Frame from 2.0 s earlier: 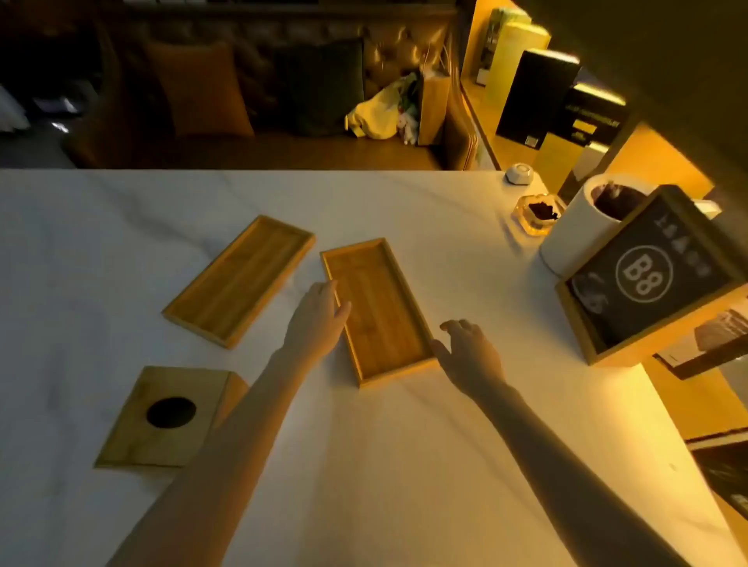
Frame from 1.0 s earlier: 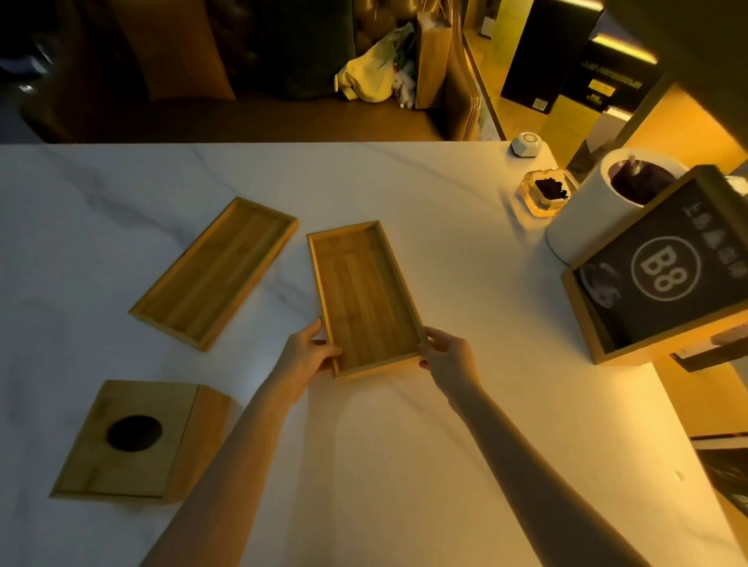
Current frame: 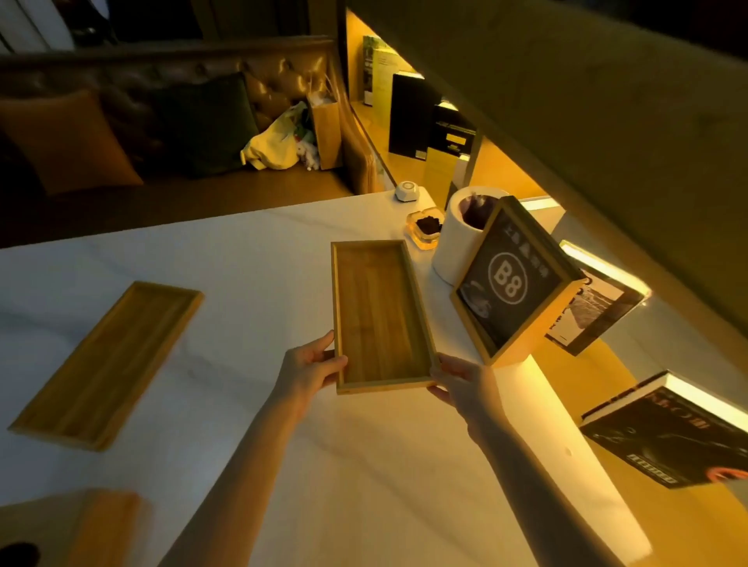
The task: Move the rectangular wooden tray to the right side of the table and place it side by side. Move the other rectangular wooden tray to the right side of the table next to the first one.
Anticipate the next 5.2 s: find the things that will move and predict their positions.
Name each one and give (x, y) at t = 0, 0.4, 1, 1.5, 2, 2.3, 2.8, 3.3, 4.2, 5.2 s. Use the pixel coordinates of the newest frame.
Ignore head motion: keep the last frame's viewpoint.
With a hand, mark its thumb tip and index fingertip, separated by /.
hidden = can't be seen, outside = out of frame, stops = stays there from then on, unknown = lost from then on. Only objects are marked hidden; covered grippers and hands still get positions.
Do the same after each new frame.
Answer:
rectangular wooden tray: (380, 312) (410, 306) (410, 307) (413, 309) (416, 308) (417, 309) (420, 311) stops
left hand: (345, 356)/(339, 332) (379, 342)/(374, 324) (385, 345)/(374, 325) (387, 345)/(379, 329) (402, 369)/(388, 336) (407, 372)/(391, 337) (416, 377)/(397, 341) (421, 382)/(401, 346) (348, 360)/(335, 374) (56, 402)/(35, 380)
right hand: (431, 366)/(429, 357) (457, 353)/(454, 346) (462, 352)/(458, 343) (461, 364)/(463, 342) (439, 387)/(453, 356) (444, 388)/(456, 356) (454, 388)/(462, 358) (459, 392)/(467, 362) (384, 359)/(392, 369) (125, 421)/(148, 386)

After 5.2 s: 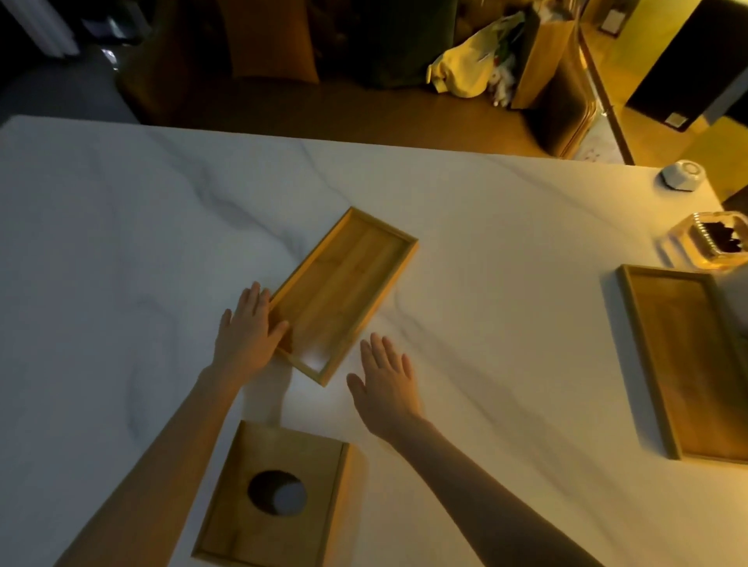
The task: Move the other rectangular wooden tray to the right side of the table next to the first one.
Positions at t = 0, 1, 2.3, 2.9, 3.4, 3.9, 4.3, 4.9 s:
rectangular wooden tray: (339, 292) (362, 297) (586, 338) (575, 340) (565, 337) (575, 341) (579, 343) (589, 350)
left hand: (283, 319)/(264, 289) (303, 341)/(305, 319) (563, 412)/(566, 391) (551, 402)/(545, 376) (538, 400)/(521, 371) (546, 404)/(530, 381) (574, 450)/(541, 403) (589, 466)/(559, 415)
right hand: (351, 368)/(367, 335) (393, 370)/(387, 352) (681, 449)/(663, 418) (659, 433)/(645, 417) (647, 428)/(635, 411) (655, 438)/(648, 432) (621, 486)/(651, 446) (640, 490)/(654, 446)

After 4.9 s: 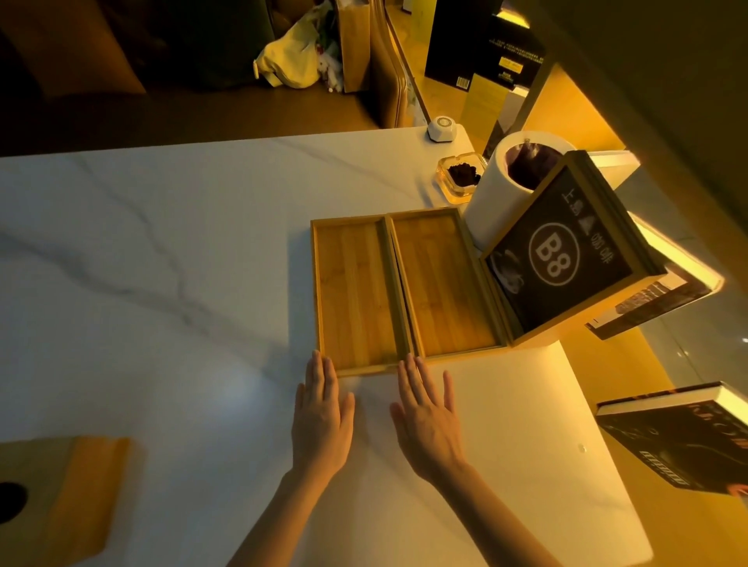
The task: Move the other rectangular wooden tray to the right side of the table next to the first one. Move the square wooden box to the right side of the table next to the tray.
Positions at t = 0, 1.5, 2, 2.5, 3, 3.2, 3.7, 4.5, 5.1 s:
square wooden box with oval hole: (40, 500) (40, 500) (40, 500) (40, 500) (53, 475) (80, 444) (246, 377) (476, 403) (498, 417)
left hand: (352, 390)/(326, 355) (328, 383)/(327, 373) (13, 503)/(35, 476) outside outside outside (186, 406)/(175, 416) (449, 405)/(423, 379) (473, 420)/(444, 390)
right hand: (389, 397)/(398, 358) (379, 369)/(386, 367) (150, 421)/(158, 414) (38, 510)/(93, 430) (67, 500)/(104, 439) (91, 479)/(139, 414) (264, 417)/(294, 357) (506, 454)/(541, 407) (535, 466)/(566, 421)

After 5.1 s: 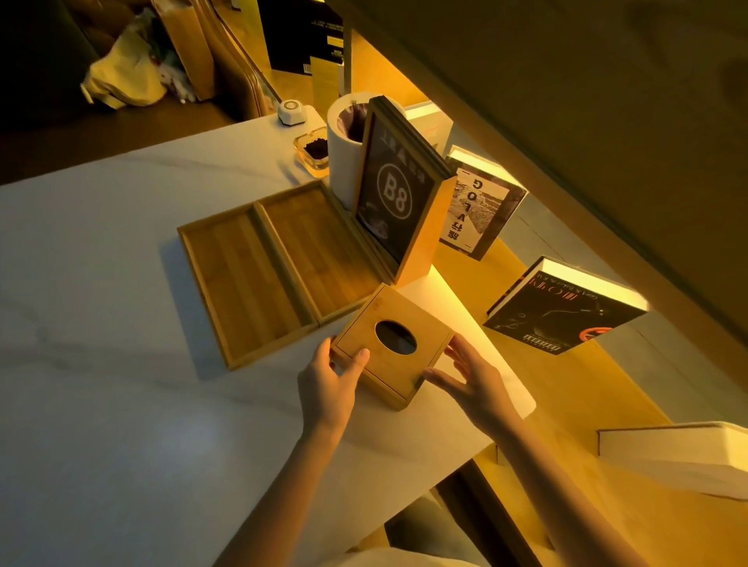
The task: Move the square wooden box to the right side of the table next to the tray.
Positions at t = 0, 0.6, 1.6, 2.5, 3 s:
square wooden box with oval hole: (393, 344) (394, 343) (394, 340) (428, 301) (434, 296)
left hand: (363, 350)/(338, 336) (393, 368)/(345, 324) (381, 392)/(348, 328) (419, 339)/(388, 282) (430, 334)/(395, 280)
right hand: (421, 367)/(440, 324) (425, 356)/(446, 320) (389, 383)/(430, 337) (426, 335)/(459, 296) (433, 328)/(465, 287)

